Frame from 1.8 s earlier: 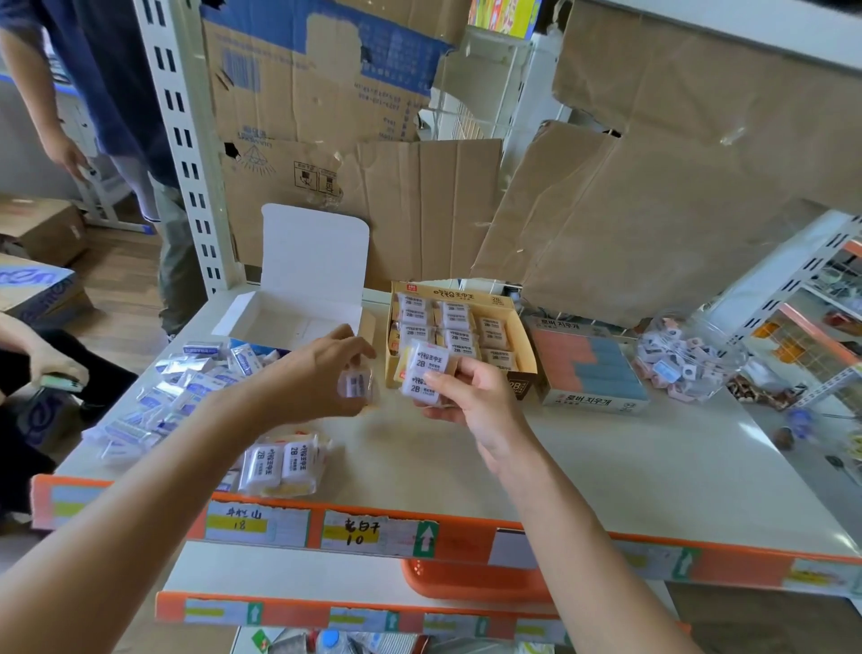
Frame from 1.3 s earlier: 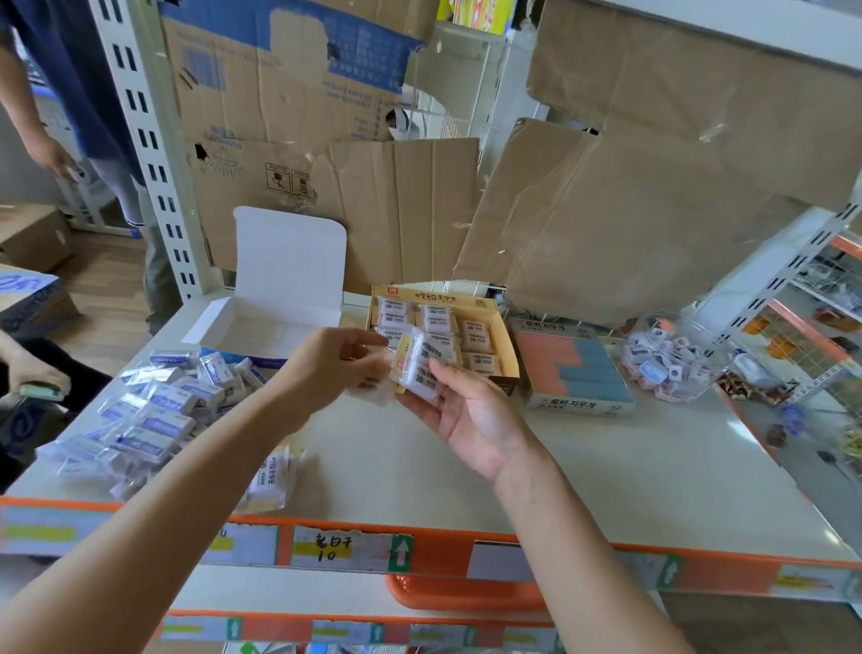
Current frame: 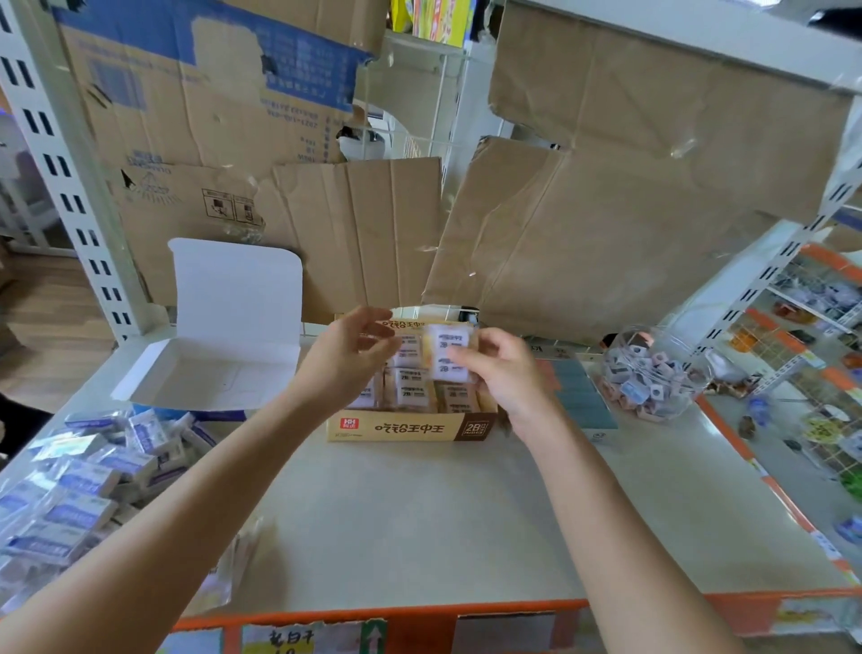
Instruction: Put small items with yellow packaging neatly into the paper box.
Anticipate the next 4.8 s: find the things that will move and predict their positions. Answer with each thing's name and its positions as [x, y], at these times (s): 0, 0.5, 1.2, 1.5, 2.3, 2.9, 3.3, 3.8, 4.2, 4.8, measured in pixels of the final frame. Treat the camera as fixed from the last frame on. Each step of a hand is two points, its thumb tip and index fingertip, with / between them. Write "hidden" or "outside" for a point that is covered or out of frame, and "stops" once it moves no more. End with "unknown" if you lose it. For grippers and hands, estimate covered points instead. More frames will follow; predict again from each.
yellow-edged 2B eraser pack: [205, 559] [205, 559] [205, 559] [205, 559] [205, 559] [225, 536] [281, 510] [304, 472] [323, 464] [350, 452]
yellow-edged 2B eraser pack: hidden hidden hidden hidden hidden hidden [163, 632] [163, 632] [194, 579] [276, 514]
left hand: [395, 334]/[395, 313] [409, 362]/[414, 331] [410, 363]/[414, 334] [409, 364]/[414, 334] [265, 499]/[287, 463] [256, 556]/[293, 463] [289, 514]/[300, 426] [254, 485]/[266, 436] [245, 568]/[282, 493] [302, 432]/[295, 425]
right hand: [445, 348]/[450, 338] [447, 349]/[457, 345] [448, 367]/[446, 329] [452, 373]/[456, 347] [352, 421]/[344, 407] [306, 495]/[301, 484] [296, 502]/[273, 517] [307, 478]/[311, 476] [329, 470]/[331, 467] [358, 456]/[355, 457]

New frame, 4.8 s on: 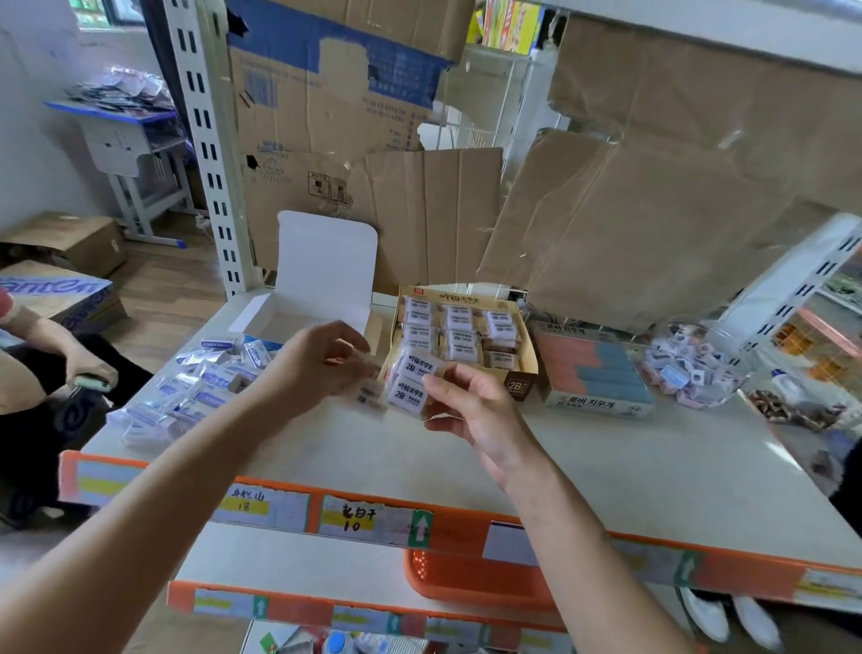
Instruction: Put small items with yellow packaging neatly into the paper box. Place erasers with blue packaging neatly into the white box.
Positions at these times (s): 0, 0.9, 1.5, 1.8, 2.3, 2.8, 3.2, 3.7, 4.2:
yellow-edged 2B eraser pack: [412, 379] [500, 337] [508, 354] [505, 349] [508, 349] [512, 355] stops
blue-and-white wrapped eraser: hidden hidden hidden hidden hidden hidden hidden [292, 358] [283, 325]
left hand: [375, 362]/[371, 354] [451, 330]/[458, 315] [463, 351]/[474, 338] [448, 347]/[452, 324] [435, 356]/[442, 322] [332, 345]/[340, 312] [237, 334]/[247, 315] [253, 350]/[275, 335] [271, 325]/[274, 313]
right hand: [419, 380]/[417, 380] [507, 332]/[507, 327] [513, 337]/[519, 318] [491, 355]/[496, 333] [495, 351]/[495, 328] [423, 360]/[419, 328] [323, 354]/[321, 339] [286, 359]/[301, 352] [297, 322]/[289, 317]

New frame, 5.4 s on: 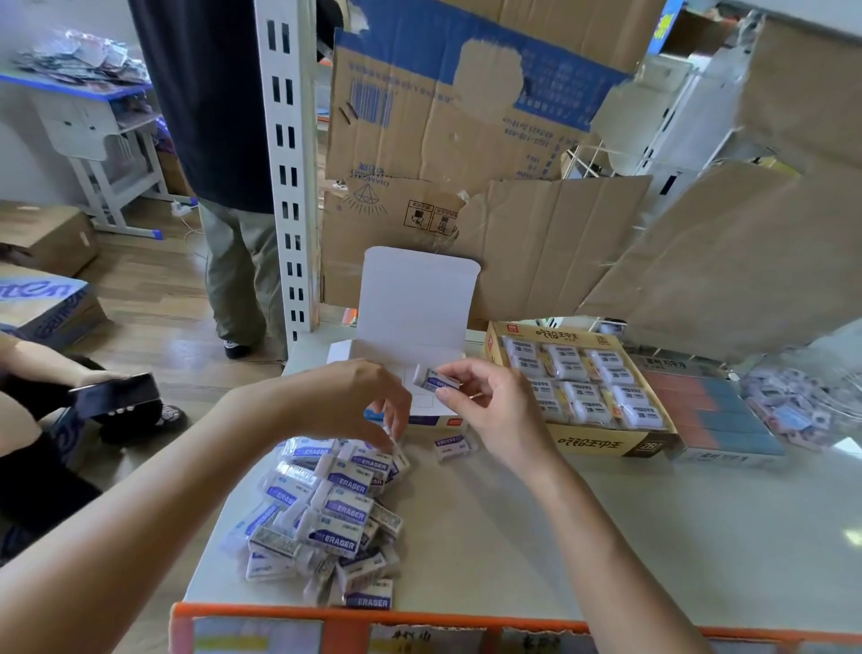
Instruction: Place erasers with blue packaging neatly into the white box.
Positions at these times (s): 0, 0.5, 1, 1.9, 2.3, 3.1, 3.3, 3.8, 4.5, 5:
blue-and-white wrapped eraser: [438, 382] [447, 388] [422, 376] [377, 357] stops
blue-and-white wrapped eraser: [392, 434] [408, 442] [405, 374] hidden hidden hidden hidden hidden hidden hidden
blue-and-white wrapped eraser: [451, 445] [451, 445] [451, 445] [451, 445] [451, 445] [452, 446] [451, 445] [427, 405] [427, 395] hidden
blue-and-white wrapped eraser: hidden hidden hidden hidden hidden hidden hidden [344, 395] [401, 392] [417, 395]
left hand: [399, 445]/[406, 427] [404, 432]/[414, 430] [400, 356]/[414, 362] [352, 357]/[349, 342] [352, 357]/[350, 344] [326, 353]/[328, 345] [329, 397]/[317, 397] [339, 389]/[344, 395] [393, 386]/[403, 392] [409, 382]/[410, 353]
right hand: [434, 387]/[432, 376] [444, 394]/[443, 385] [419, 383]/[417, 368] [379, 362]/[390, 347] [391, 360]/[390, 356] [439, 444]/[442, 422] [437, 447]/[446, 425] [418, 421]/[421, 398] [407, 395]/[409, 359] [411, 380]/[407, 360]

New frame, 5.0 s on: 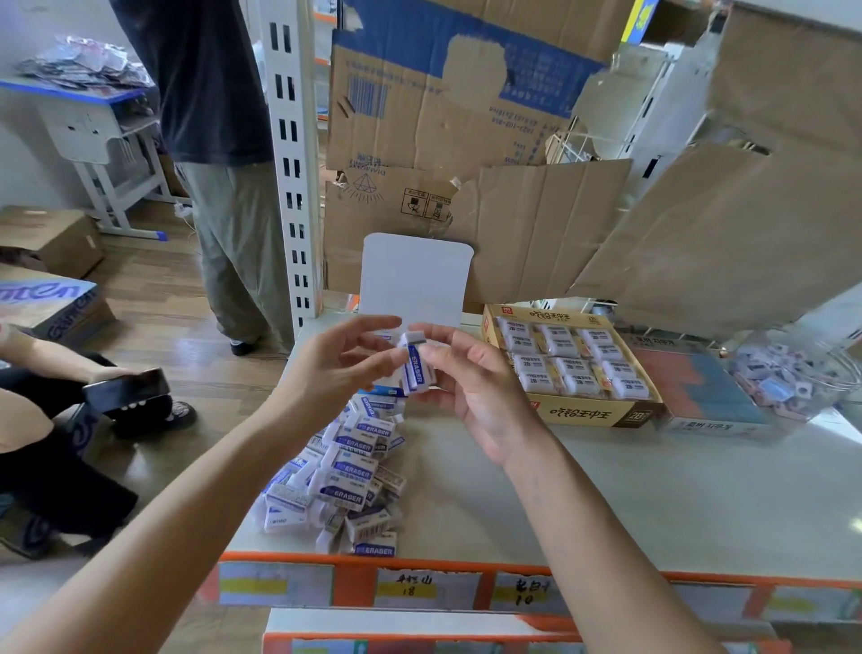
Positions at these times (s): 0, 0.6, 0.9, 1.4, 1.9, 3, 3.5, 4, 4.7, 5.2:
blue-and-white wrapped eraser: [415, 363] [413, 349] [379, 350] stops
blue-and-white wrapped eraser: hidden hidden hidden hidden hidden [397, 410] [406, 389] [419, 358] [400, 368] [383, 355]
blue-and-white wrapped eraser: hidden hidden hidden hidden hidden [364, 389] [377, 377] [397, 370] [391, 370] hidden
left hand: [407, 351]/[408, 328] [364, 334]/[368, 311] [355, 343]/[358, 320] [357, 343]/[360, 323] [360, 345]/[359, 323] [368, 406]/[386, 382] [370, 363]/[381, 338] [387, 381]/[402, 357] [409, 389]/[403, 363] [353, 349]/[345, 323]
right hand: [410, 351]/[405, 333] [413, 346]/[417, 346] [375, 350]/[389, 349] [376, 353]/[395, 338] [372, 352]/[388, 339] [394, 413]/[400, 404] [406, 396]/[405, 387] [416, 361]/[417, 354] [400, 367]/[406, 368] [386, 348]/[398, 354]

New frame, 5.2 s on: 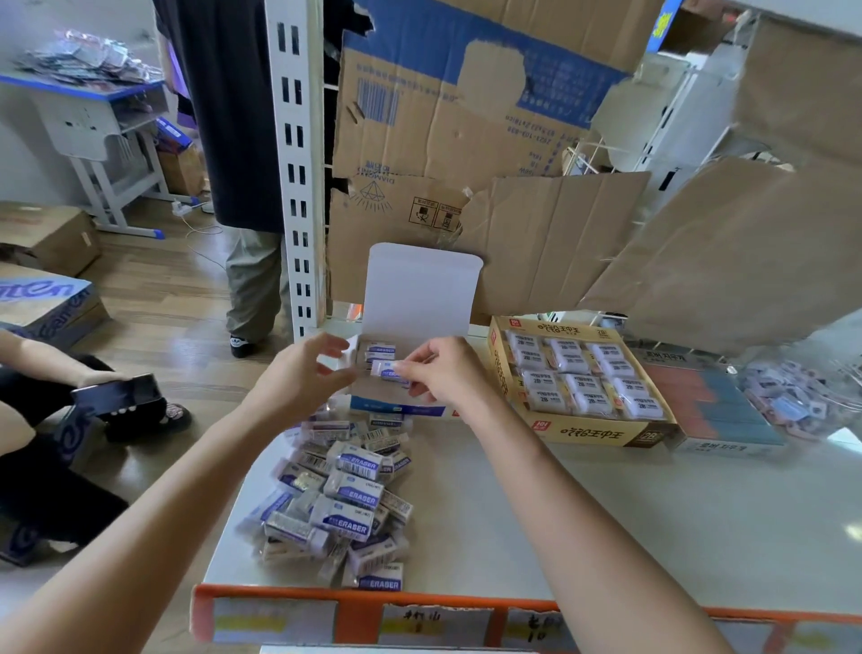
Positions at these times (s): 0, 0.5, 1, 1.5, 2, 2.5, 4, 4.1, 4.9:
blue-and-white wrapped eraser: hidden hidden hidden [306, 422] [361, 410] [395, 416] [376, 388] stops
left hand: [357, 363]/[349, 335] [358, 367]/[352, 342] [361, 371]/[353, 345] [338, 439]/[342, 418] [383, 425]/[375, 409] [375, 474]/[375, 420] [359, 372]/[361, 359] [360, 373]/[361, 357] [326, 389]/[322, 374]
right hand: [391, 362]/[403, 369] [377, 381]/[404, 365] [374, 385]/[399, 383] [396, 396]/[399, 400] [383, 409]/[379, 408] [408, 429]/[412, 414] [376, 383]/[388, 377] [370, 383]/[392, 372] [399, 374]/[409, 369]

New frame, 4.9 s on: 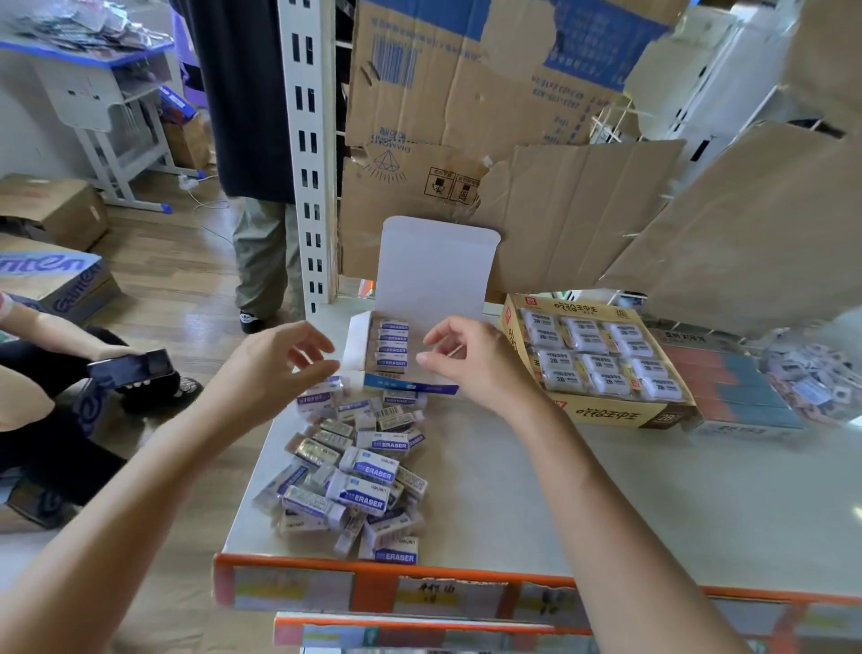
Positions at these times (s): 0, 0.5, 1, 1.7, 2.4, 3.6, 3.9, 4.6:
blue-and-white wrapped eraser: hidden [330, 390] [358, 371] [396, 370] [393, 364] [392, 371] stops
blue-and-white wrapped eraser: hidden hidden hidden [323, 381] [383, 364] hidden hidden hidden
left hand: [339, 365]/[335, 350] [338, 405]/[336, 390] [365, 362]/[371, 341] [344, 386]/[344, 365] [386, 339]/[393, 343] [376, 335]/[392, 332] [364, 340]/[372, 326] [365, 368]/[357, 364]
right hand: [413, 352]/[423, 346] [412, 375]/[421, 372] [381, 392]/[382, 382] [393, 377]/[398, 373] [391, 373]/[392, 369] [390, 375]/[409, 366] [394, 370]/[414, 366] [412, 350]/[419, 357]

